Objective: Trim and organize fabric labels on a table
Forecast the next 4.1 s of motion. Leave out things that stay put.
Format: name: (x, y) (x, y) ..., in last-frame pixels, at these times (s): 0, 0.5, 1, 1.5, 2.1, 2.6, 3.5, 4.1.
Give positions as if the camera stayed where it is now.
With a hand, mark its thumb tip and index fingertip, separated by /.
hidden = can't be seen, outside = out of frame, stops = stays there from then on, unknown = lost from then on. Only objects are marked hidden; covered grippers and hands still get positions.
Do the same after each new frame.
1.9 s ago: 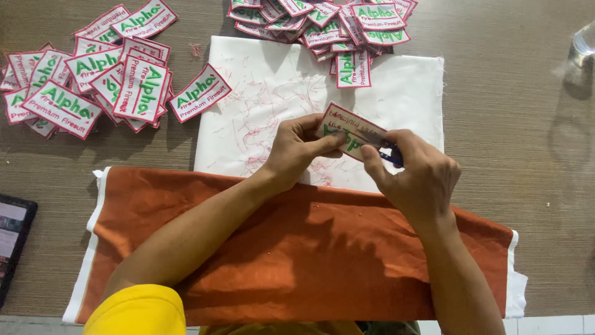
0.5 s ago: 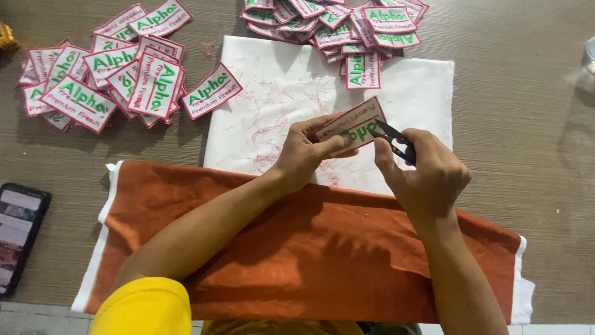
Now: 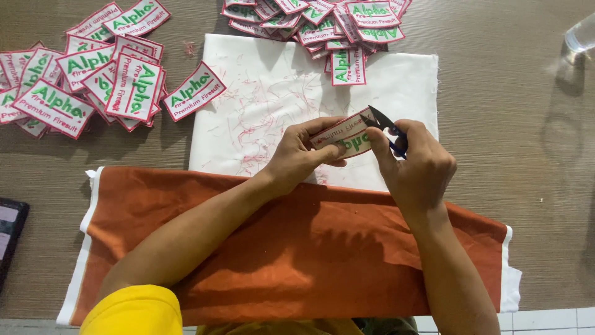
Alpha fabric label with red border: (346, 138) (347, 131) (346, 131) (345, 135) (348, 151) (351, 141) (356, 150) (339, 141)
black thread snips: (389, 133) (385, 146) (382, 152) (373, 149) (372, 150) (388, 148) (419, 138) (418, 126)
left hand: (345, 150)/(349, 119) (344, 140)/(345, 114) (344, 138)/(340, 107) (343, 143)/(342, 113) (348, 153)/(354, 117) (344, 146)/(347, 108) (344, 151)/(348, 109) (340, 140)/(344, 125)
right hand: (372, 128)/(394, 133) (363, 140)/(387, 147) (363, 145)/(386, 153) (355, 144)/(378, 153) (359, 142)/(362, 140) (366, 146)/(387, 147) (399, 119)/(397, 125) (415, 121)/(406, 123)

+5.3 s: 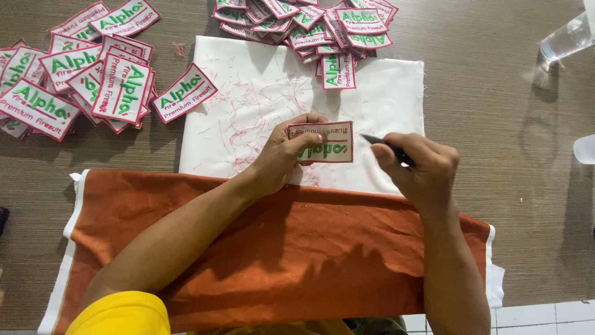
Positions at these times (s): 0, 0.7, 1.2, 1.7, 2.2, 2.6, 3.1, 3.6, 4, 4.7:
Alpha fabric label with red border: (321, 142) (322, 145) (321, 143) (322, 145) (326, 151) (321, 144) (326, 147) (322, 147) (328, 151) (336, 139)
left hand: (323, 137)/(330, 124) (324, 141)/(330, 124) (324, 139)/(329, 124) (325, 140)/(330, 124) (328, 144)/(336, 128) (323, 137)/(332, 121) (337, 152)/(334, 129) (336, 150)/(332, 129) (342, 155)/(337, 134) (313, 114)/(321, 112)
right hand: (375, 147)/(382, 144) (364, 144)/(386, 138) (365, 148)/(385, 140) (363, 147)/(384, 140) (369, 143)/(386, 144) (368, 159)/(384, 153) (362, 155)/(378, 150) (364, 152)/(376, 155) (354, 153)/(368, 144) (376, 130)/(372, 137)

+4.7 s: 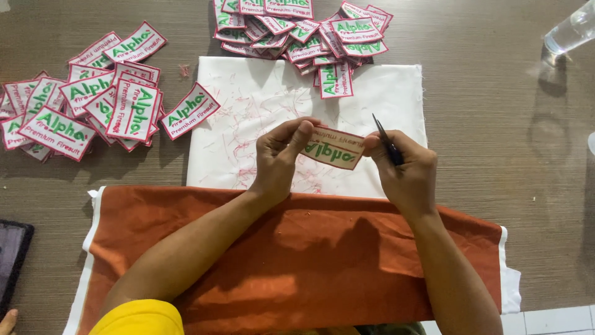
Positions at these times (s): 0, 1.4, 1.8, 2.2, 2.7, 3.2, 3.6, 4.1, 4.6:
Alpha fabric label with red border: (332, 147) (330, 161) (332, 160) (330, 159) (333, 160) (335, 165) (316, 157) (318, 159) (321, 171)
black thread snips: (389, 144) (364, 156) (365, 155) (370, 150) (378, 144) (380, 151) (413, 123) (359, 156) (363, 155)
left hand: (308, 124)/(316, 122) (336, 149)/(339, 142) (336, 148)/(338, 141) (336, 146)/(339, 139) (336, 147)/(338, 141) (342, 154)/(346, 148) (331, 149)/(334, 146) (325, 138)/(327, 127) (328, 148)/(339, 135)
right hand: (371, 137)/(368, 143) (362, 144)/(352, 162) (362, 141)/(354, 163) (362, 142)/(354, 167) (385, 132)/(368, 160) (353, 150)/(354, 136) (410, 128)/(388, 131) (342, 153)/(357, 167) (349, 152)/(362, 162)

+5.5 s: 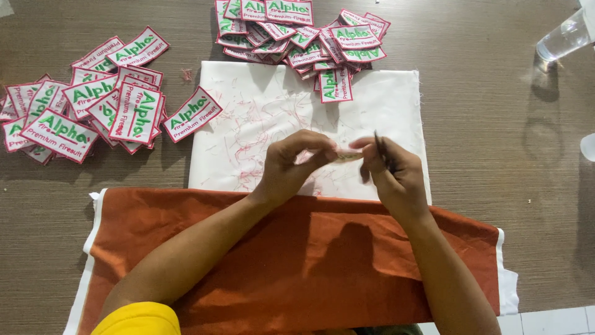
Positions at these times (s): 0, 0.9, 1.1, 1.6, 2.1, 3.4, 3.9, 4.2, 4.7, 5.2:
Alpha fabric label with red border: (337, 156) (331, 137) (332, 147) (327, 162) (320, 164) stops
black thread snips: (383, 154) (376, 162) (373, 162) (363, 154) (359, 150) (359, 155) (357, 156) (374, 161) (364, 162) (362, 164)
left hand: (334, 155)/(335, 144) (321, 136)/(323, 129) (325, 136)/(325, 132) (329, 143)/(332, 138) (326, 141)/(329, 138) (328, 141)/(333, 139) (323, 146)/(331, 139) (324, 143)/(333, 133) (331, 153)/(336, 128) (329, 157)/(332, 124)
right hand: (367, 146)/(353, 148) (350, 152)/(355, 145) (346, 157)/(360, 152) (352, 148)/(348, 152) (345, 151)/(363, 143) (342, 153)/(364, 150) (343, 153)/(364, 151) (350, 158)/(371, 152) (345, 160)/(363, 154) (344, 161)/(362, 153)

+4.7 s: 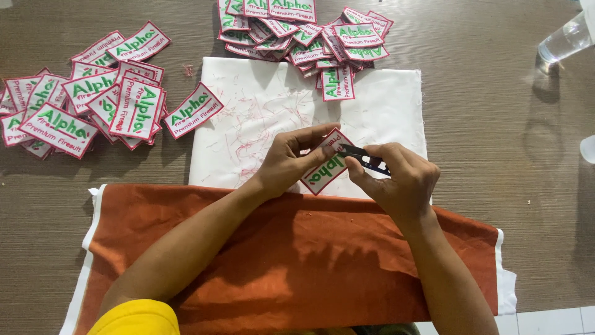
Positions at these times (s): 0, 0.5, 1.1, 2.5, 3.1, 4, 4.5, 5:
Alpha fabric label with red border: (325, 162) (322, 162) (322, 161) (321, 165) (320, 168) (337, 168) stops
black thread snips: (366, 158) (364, 160) (366, 158) (378, 158) (371, 166) (407, 135) (378, 149) (368, 153)
left hand: (333, 149)/(338, 124) (331, 153)/(334, 120) (331, 152)/(333, 121) (330, 155)/(339, 127) (332, 159)/(341, 128) (341, 157)/(345, 143) (335, 144)/(335, 134) (330, 148)/(337, 140)
right hand: (347, 156)/(365, 151) (346, 158)/(364, 150) (348, 157)/(364, 150) (358, 160)/(373, 150) (354, 167)/(368, 158) (392, 122)/(385, 131) (356, 147)/(373, 142) (349, 150)/(361, 147)

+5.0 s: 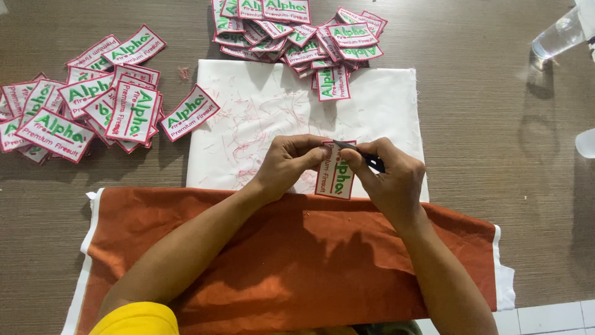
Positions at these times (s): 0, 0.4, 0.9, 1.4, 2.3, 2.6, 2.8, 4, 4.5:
Alpha fabric label with red border: (336, 169) (340, 169) (336, 158) (329, 148) (326, 151) (326, 153) (325, 153) (332, 157) (336, 163)
black thread snips: (364, 155) (380, 145) (381, 145) (379, 145) (374, 156) (369, 156) (368, 157) (393, 148) (388, 145)
left hand: (327, 151)/(334, 143) (329, 151)/(336, 141) (338, 156)/(339, 136) (333, 158)/(335, 141) (330, 152)/(331, 143) (332, 153)/(334, 144) (332, 154)/(335, 146) (333, 160)/(339, 152) (337, 165)/(345, 155)
right hand: (345, 152)/(358, 150) (351, 148)/(363, 142) (368, 140)/(358, 149) (365, 145)/(384, 135) (350, 156)/(367, 145) (349, 156)/(367, 146) (349, 156)/(366, 145) (350, 153)/(381, 130) (374, 134)/(367, 132)

